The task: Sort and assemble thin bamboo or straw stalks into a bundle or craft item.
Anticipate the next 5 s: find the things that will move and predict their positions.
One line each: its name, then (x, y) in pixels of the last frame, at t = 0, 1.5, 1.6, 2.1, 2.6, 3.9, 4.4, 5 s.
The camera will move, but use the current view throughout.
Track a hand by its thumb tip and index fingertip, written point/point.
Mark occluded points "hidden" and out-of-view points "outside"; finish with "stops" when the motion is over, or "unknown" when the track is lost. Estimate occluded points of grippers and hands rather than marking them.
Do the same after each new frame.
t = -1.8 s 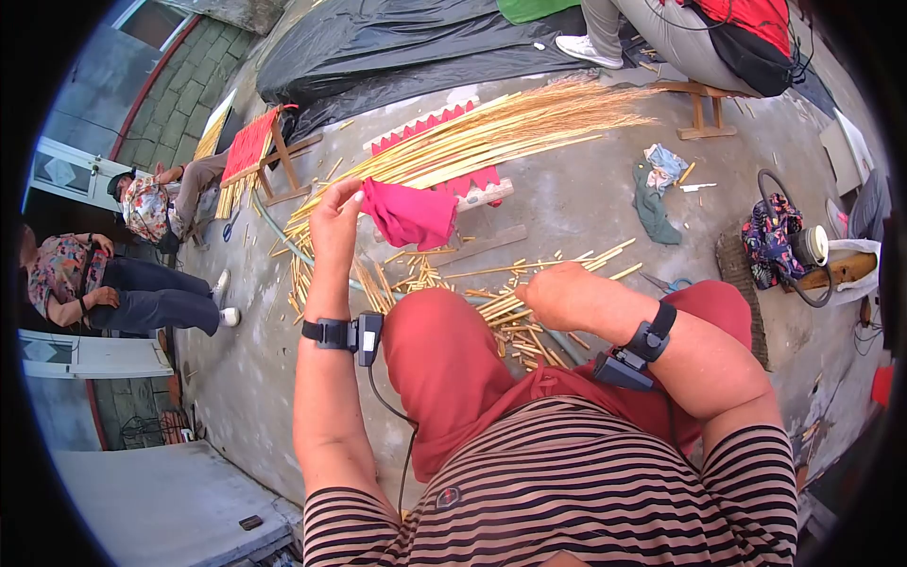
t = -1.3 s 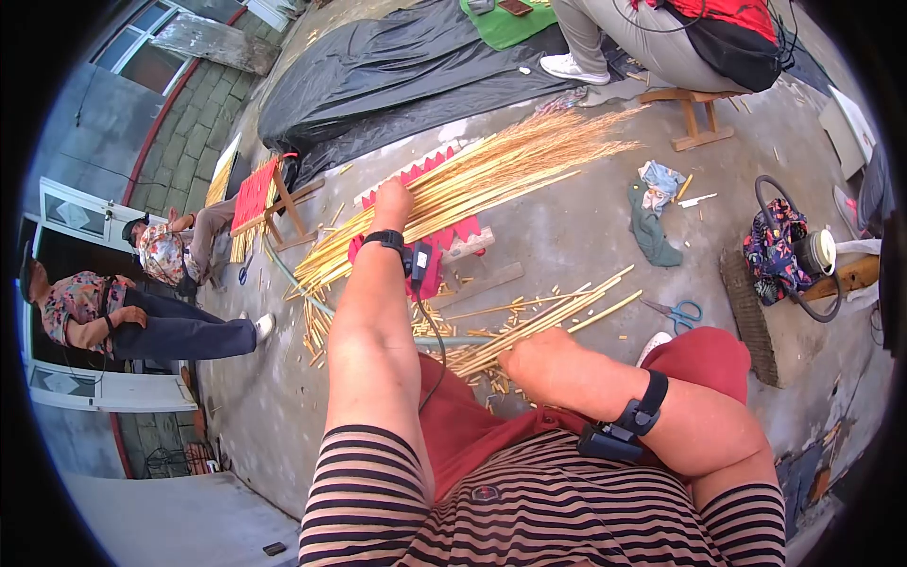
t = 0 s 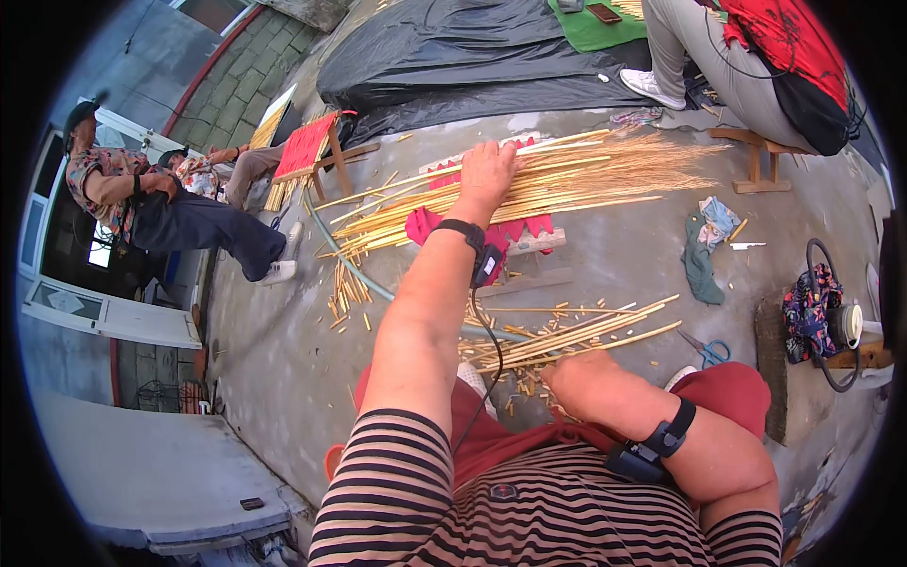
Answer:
long reed stalk with feathery tip: (461, 166) (447, 232) (447, 232) (484, 196) (509, 166) (459, 270) (462, 249) (472, 261)
left hand: (516, 163)/(512, 149) (506, 340)/(511, 335) (511, 339)/(517, 331) (474, 223)/(469, 209) (466, 211)/(468, 203) (494, 252)/(491, 240) (476, 248)/(476, 244) (494, 263)/(491, 259)
right hand: (564, 392)/(560, 383) (631, 409)/(638, 386) (625, 408)/(629, 382) (593, 397)/(585, 386) (576, 313)/(575, 281) (513, 230)/(513, 231) (596, 182)/(590, 186) (537, 242)/(527, 242)

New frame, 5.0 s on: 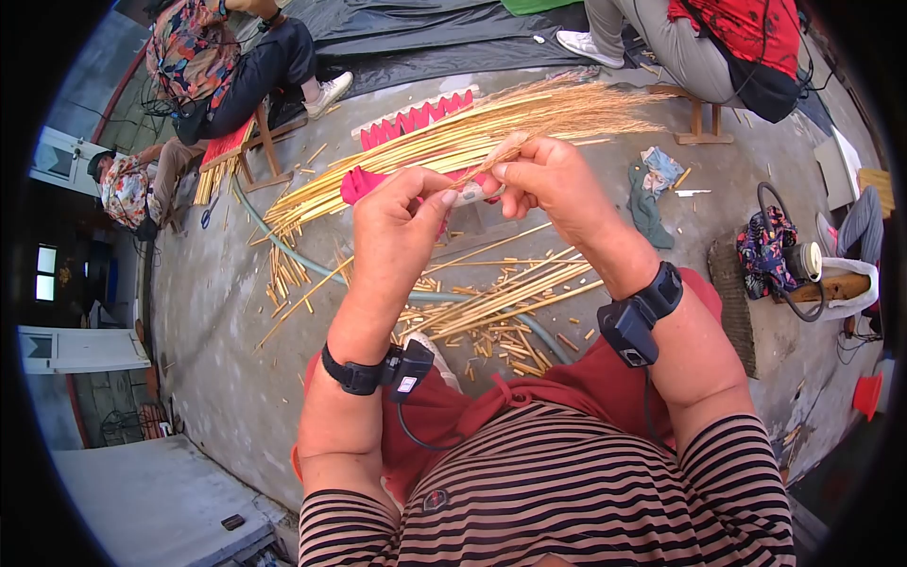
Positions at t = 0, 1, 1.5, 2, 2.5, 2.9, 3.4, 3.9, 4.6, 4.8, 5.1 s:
long reed stalk with feathery tip: (418, 210) (348, 194) (404, 235) (406, 248) (403, 228) (376, 254) (378, 256) (394, 266) (382, 219) (375, 193) (385, 242)
left hand: (452, 196)/(448, 191) (367, 181)/(372, 178) (438, 208)/(443, 209) (459, 195)/(462, 200) (443, 185)/(443, 189) (434, 197)/(427, 200) (433, 196)/(431, 200) (443, 190)/(442, 182) (401, 202)/(406, 201) (390, 178)/(390, 174) (452, 198)/(436, 201)
right hand: (498, 167)/(487, 170) (550, 125)/(542, 142) (486, 160)/(481, 169) (478, 185)/(477, 193) (515, 145)/(511, 154) (471, 191)/(483, 165) (503, 152)/(514, 147) (480, 162)/(479, 173) (537, 110)/(533, 125) (519, 132)/(513, 140) (487, 160)/(483, 175)

